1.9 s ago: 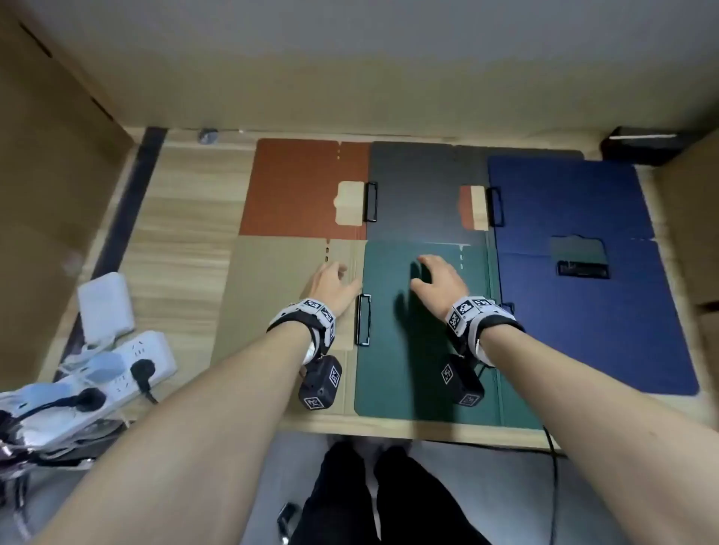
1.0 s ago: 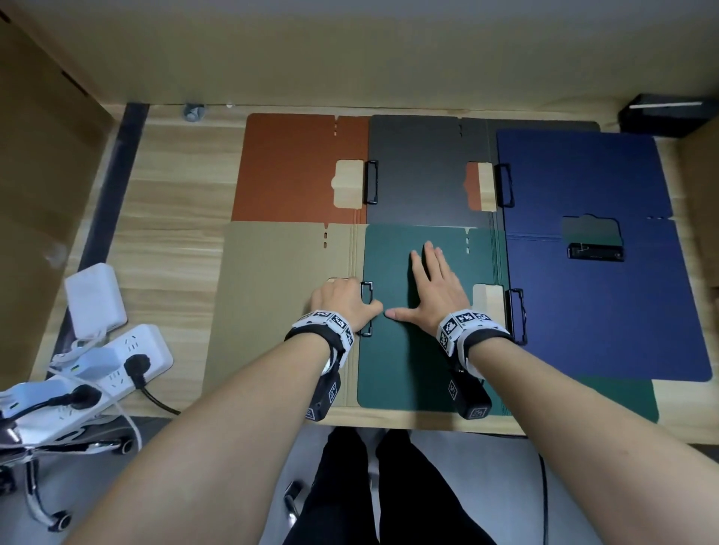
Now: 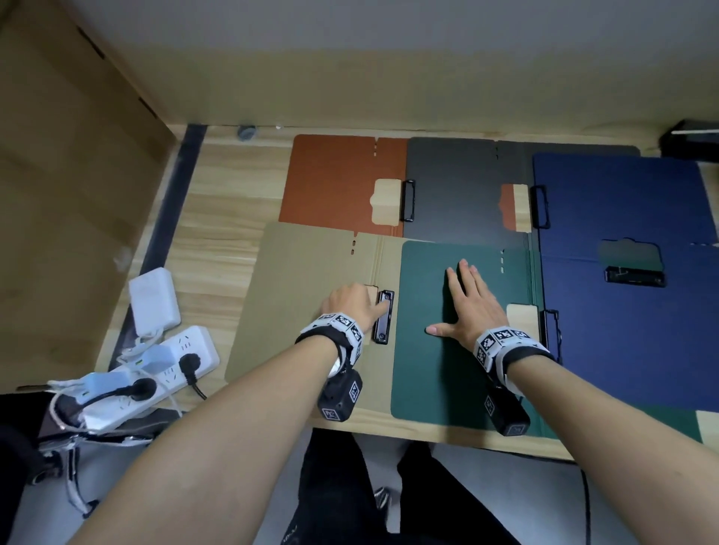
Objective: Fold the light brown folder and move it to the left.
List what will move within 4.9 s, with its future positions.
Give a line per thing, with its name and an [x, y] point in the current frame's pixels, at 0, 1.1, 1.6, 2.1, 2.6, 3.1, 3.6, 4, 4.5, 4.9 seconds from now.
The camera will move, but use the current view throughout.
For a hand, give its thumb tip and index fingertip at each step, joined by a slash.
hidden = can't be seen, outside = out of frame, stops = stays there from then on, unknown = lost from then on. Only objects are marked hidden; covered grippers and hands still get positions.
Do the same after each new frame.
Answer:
light brown clipboard folder: [320, 306] [313, 317] [282, 310] [293, 330] [355, 324] [323, 311] [304, 301] [255, 231] [227, 196] [228, 197]
left hand: [385, 300]/[365, 315] [260, 300]/[255, 284] [195, 268]/[178, 256] [266, 230]/[263, 240] [333, 280]/[336, 288] [283, 298]/[268, 293] [260, 275]/[259, 283] [210, 217]/[218, 213] [183, 186]/[186, 187] [187, 193]/[180, 192]
right hand: [426, 328]/[454, 266] [394, 333]/[409, 287] [388, 332]/[409, 282] [384, 287]/[383, 274] [406, 295]/[409, 303] [363, 308]/[384, 296] [352, 300]/[369, 293] [302, 222]/[327, 212] [266, 198]/[285, 180] [265, 202]/[281, 183]

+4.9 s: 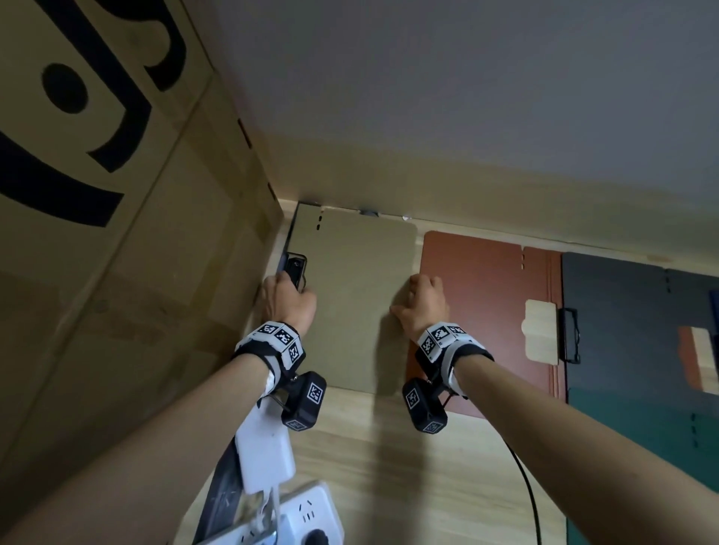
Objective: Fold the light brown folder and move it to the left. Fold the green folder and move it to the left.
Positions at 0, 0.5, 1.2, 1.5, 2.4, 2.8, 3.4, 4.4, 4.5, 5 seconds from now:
green clipboard folder: [652, 449] [652, 449] [652, 449] [652, 449] [652, 449] [652, 449] [652, 449] [588, 510] [589, 506] [574, 494]
left hand: [305, 291]/[291, 283] [310, 302]/[289, 284] [450, 334]/[453, 316] [532, 367]/[534, 354] [701, 490]/[691, 465] outside outside [666, 529]/[634, 530] [607, 498]/[586, 485] [506, 490]/[453, 471]
right hand: [394, 309]/[411, 285] [399, 329]/[414, 300] [555, 411]/[553, 387] [641, 439]/[636, 418] outside outside outside outside outside outside/[715, 493]

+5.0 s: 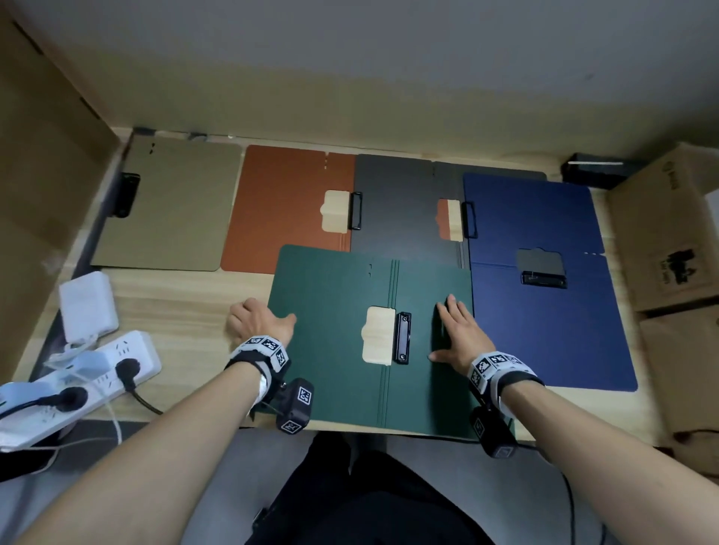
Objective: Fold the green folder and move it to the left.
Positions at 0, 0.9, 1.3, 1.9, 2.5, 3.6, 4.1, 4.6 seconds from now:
green clipboard folder: [380, 340] [333, 326] [349, 327] [410, 330] [385, 320] [178, 205] [173, 206] [150, 187]
left hand: [294, 318]/[255, 311] [225, 322]/[199, 313] [271, 265]/[266, 275] [369, 320]/[358, 319] [340, 316]/[324, 304] [128, 182]/[129, 187] [132, 183]/[123, 192] [101, 154]/[79, 160]
right hand: [430, 356]/[443, 299] [379, 334]/[385, 279] [392, 310]/[399, 280] [460, 320]/[462, 309] [417, 322]/[428, 311] [208, 219]/[239, 200] [203, 217]/[233, 201] [206, 193]/[235, 192]

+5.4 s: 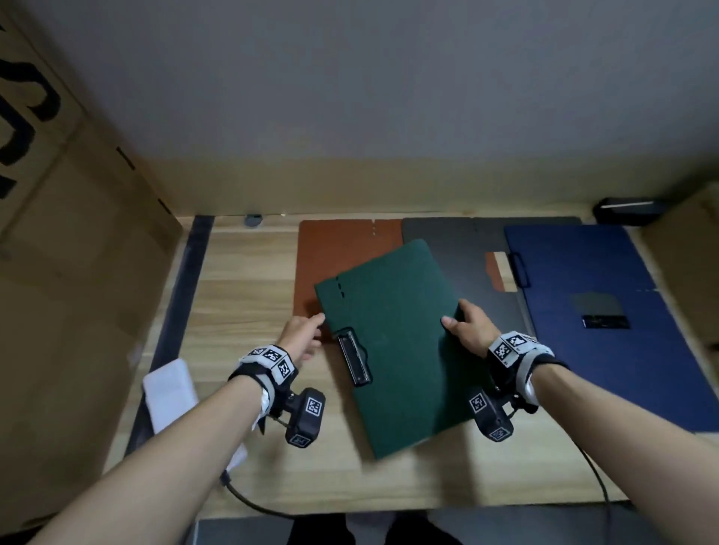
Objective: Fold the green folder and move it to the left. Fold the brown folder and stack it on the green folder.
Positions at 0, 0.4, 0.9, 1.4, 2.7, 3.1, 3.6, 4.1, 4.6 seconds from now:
green clipboard folder: [399, 348] [427, 390] [411, 397] [418, 413] stops
reddish brown clipboard folder: [343, 249] [343, 249] [343, 249] [343, 249] [343, 249] [355, 270] [340, 277] [329, 275] [330, 277]
left hand: [324, 313]/[320, 322] [371, 326]/[352, 319] [341, 358]/[337, 363] [357, 379]/[331, 367] [422, 268]/[402, 278] [414, 263]/[398, 277] [370, 262]/[353, 277] [316, 269]/[308, 277] [255, 304]/[224, 312]
right hand: [442, 318]/[445, 311] [457, 343]/[451, 330] [423, 345]/[421, 331] [439, 357]/[441, 342] [472, 279]/[472, 258] [441, 310]/[438, 260] [444, 304]/[447, 254] [400, 313]/[399, 264] [382, 325]/[380, 274]

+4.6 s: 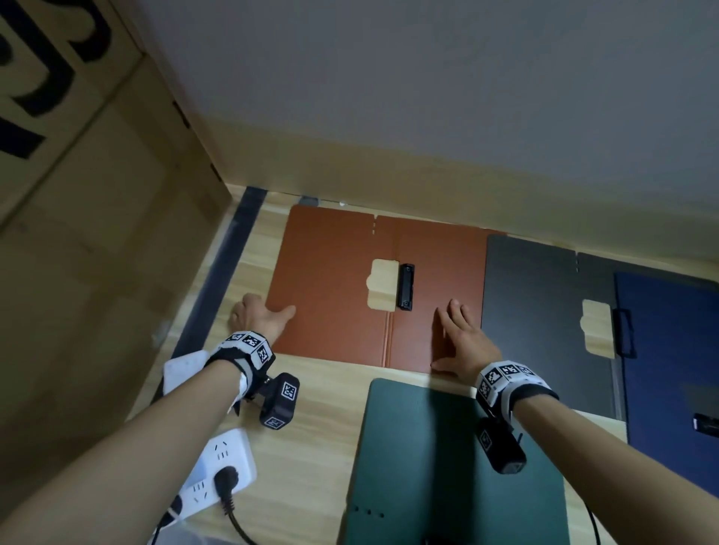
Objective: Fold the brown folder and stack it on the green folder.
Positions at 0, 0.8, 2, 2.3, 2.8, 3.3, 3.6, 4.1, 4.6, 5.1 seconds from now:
green clipboard folder: [455, 472] [455, 472] [455, 472] [455, 472] [455, 472] [455, 472] [455, 472] [388, 536] [432, 257] [339, 256]
reddish brown clipboard folder: [382, 289] [375, 299] [396, 287] [447, 374] [461, 451] [454, 472] [454, 472] [447, 463] [440, 370] [401, 316]
left hand: [295, 307]/[260, 306] [358, 257]/[343, 271] [353, 305]/[336, 312] [376, 299]/[355, 315] [388, 448]/[373, 466] [389, 455]/[354, 463] [405, 464]/[366, 466] [409, 452]/[381, 436] [398, 302]/[374, 278] [364, 309]/[348, 291]
right hand: [433, 365]/[443, 303] [409, 313]/[412, 298] [453, 300]/[455, 294] [510, 336]/[507, 337] [485, 393]/[479, 372] [476, 442]/[475, 387] [473, 443]/[468, 387] [476, 441]/[477, 386] [496, 337]/[494, 349] [451, 310]/[453, 312]

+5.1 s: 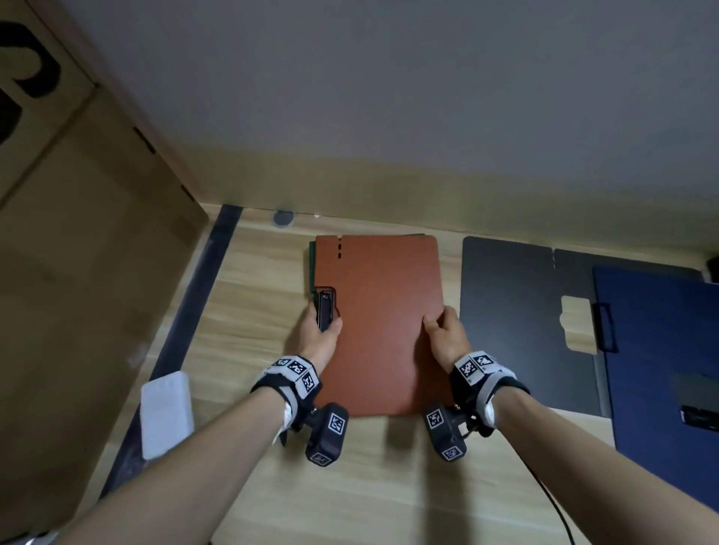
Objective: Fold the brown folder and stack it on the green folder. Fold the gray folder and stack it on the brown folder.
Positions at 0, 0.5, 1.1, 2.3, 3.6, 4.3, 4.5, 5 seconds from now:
reddish brown clipboard folder: [380, 324] [355, 300] [356, 298] [353, 292] stops
gray clipboard folder: [537, 324] [537, 324] [537, 324] [546, 321] [537, 342] [541, 339] [518, 332] [562, 364]
left hand: [339, 320]/[324, 302] [314, 288]/[298, 282] [327, 286]/[303, 257] [625, 330]/[590, 326] [474, 382]/[435, 351] [445, 349]/[439, 340] [415, 333]/[411, 324] [511, 337]/[511, 326]
right hand: [427, 315]/[430, 317] [394, 308]/[410, 297] [425, 318]/[430, 309] [648, 376]/[663, 343] [590, 404]/[601, 346] [593, 410]/[601, 350] [585, 400]/[589, 345] [531, 392]/[524, 358]

